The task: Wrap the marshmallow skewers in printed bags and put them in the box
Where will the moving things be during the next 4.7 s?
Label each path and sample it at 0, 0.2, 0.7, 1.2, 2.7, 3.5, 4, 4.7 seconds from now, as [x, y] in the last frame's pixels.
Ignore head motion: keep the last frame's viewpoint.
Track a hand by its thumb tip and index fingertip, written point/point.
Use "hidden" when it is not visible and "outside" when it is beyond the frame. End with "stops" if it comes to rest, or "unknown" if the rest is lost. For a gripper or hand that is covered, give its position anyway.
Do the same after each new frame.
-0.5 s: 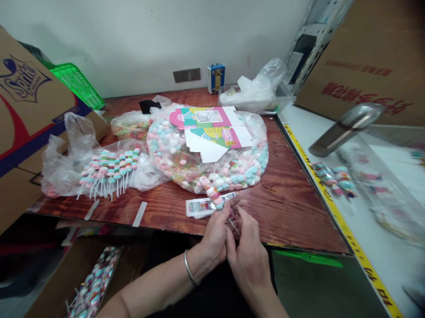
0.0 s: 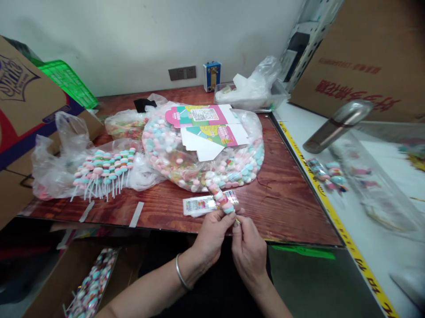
marshmallow skewer in printed bag: [222, 200] [227, 202] [227, 201] [225, 197] [239, 196] [237, 194] [236, 195] [238, 193]
left hand: [237, 212]/[241, 206] [238, 218]/[245, 213] [236, 213]/[242, 211] [232, 208]/[236, 211] [230, 207]/[228, 208] [222, 208]/[229, 205] [222, 207]/[230, 202] [231, 207]/[237, 210]
right hand: [236, 223]/[230, 220] [237, 224]/[233, 232] [236, 224]/[233, 229] [242, 216]/[238, 220] [231, 210]/[233, 211] [224, 213]/[227, 213] [228, 207]/[229, 215] [229, 210]/[229, 217]

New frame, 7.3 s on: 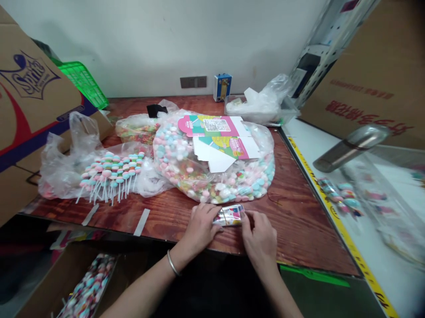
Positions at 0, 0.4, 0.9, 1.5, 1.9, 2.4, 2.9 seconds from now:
clear printed bag: [230, 214] [228, 213] [243, 213] [250, 225] [236, 218] [228, 217] [156, 201]
left hand: [221, 228]/[224, 208] [221, 227]/[222, 207] [220, 227]/[222, 207] [249, 216]/[243, 215] [228, 204]/[224, 211] [228, 208]/[225, 212] [148, 196]/[150, 202]
right hand: [244, 213]/[244, 214] [235, 212]/[237, 219] [267, 209]/[264, 203] [264, 229]/[262, 230] [258, 231]/[258, 230] [245, 227]/[240, 222] unknown

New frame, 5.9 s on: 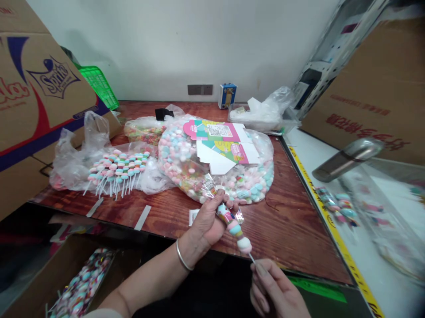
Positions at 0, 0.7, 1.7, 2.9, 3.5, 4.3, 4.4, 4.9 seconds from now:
clear printed bag: [218, 203] [225, 207] [229, 213] [241, 208] [234, 204] [248, 207] [249, 206] [245, 195]
pastel marshmallow skewer: hidden [235, 227] [229, 216] [241, 208] [234, 204] [248, 207] [249, 206] [245, 195]
left hand: [225, 190]/[223, 194] [229, 193]/[230, 198] [235, 196]/[232, 203] [257, 228]/[261, 226] [237, 213]/[240, 216] [228, 209]/[236, 210] [231, 210]/[237, 209] [237, 205]/[238, 206]

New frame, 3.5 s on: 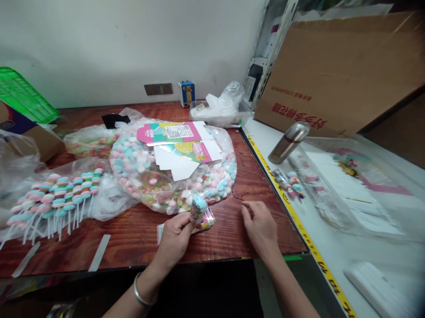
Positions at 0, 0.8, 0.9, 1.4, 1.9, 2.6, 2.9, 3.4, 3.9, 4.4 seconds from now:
clear printed bag: [198, 210] [211, 210] [212, 209] [208, 198] [210, 198] [204, 194] [215, 199] [218, 201] [219, 202] [216, 198]
pastel marshmallow skewer: [198, 210] [211, 210] [212, 209] [208, 198] [210, 198] [204, 194] [215, 199] [218, 201] [219, 202] [216, 198]
gold twist tie: hidden [206, 215] [202, 214] [200, 217] [204, 217] [202, 217] [208, 218] [205, 218] [206, 216] [210, 223]
left hand: [201, 220]/[205, 221] [193, 216]/[202, 214] [196, 217]/[203, 214] [200, 210]/[202, 211] [205, 213]/[207, 213] [200, 210]/[203, 205] [204, 220]/[205, 199] [204, 215]/[211, 207] [202, 220]/[210, 203] [195, 217]/[209, 206]
right hand: [243, 206]/[239, 206] [210, 216]/[214, 217] [204, 219]/[208, 220] [205, 219]/[204, 215] [207, 215]/[206, 217] [206, 216]/[205, 219] [211, 212]/[211, 213] [207, 217]/[208, 221] [206, 215]/[209, 226] [214, 223]/[211, 222]

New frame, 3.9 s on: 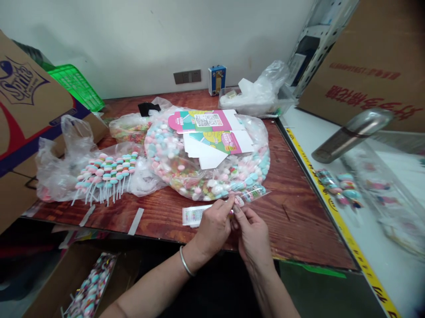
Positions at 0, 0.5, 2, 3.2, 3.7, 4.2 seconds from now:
clear printed bag: hidden hidden [208, 214] [243, 213] [242, 222] [232, 212]
gold twist tie: [234, 207] [240, 214] hidden hidden hidden hidden
right hand: [235, 206]/[236, 217] [244, 215]/[241, 213] [225, 213]/[223, 214] [255, 223]/[261, 209] [249, 225]/[249, 236] [252, 236]/[260, 221]

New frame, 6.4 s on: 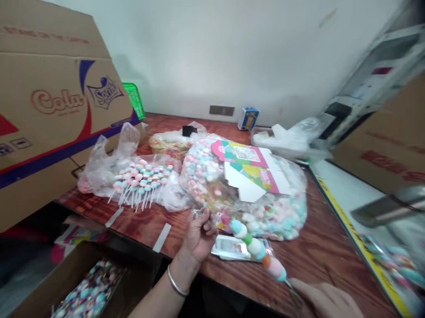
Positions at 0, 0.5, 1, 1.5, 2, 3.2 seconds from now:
clear printed bag: [208, 216] [247, 236] [260, 247] [267, 251] [265, 247] [280, 262]
pastel marshmallow skewer: hidden hidden [279, 286] [279, 277] [274, 275] [272, 259]
left hand: [210, 211]/[206, 213] [254, 226]/[247, 221] [267, 227]/[261, 230] [279, 234]/[273, 240] [271, 231]/[269, 237] [288, 247]/[289, 254]

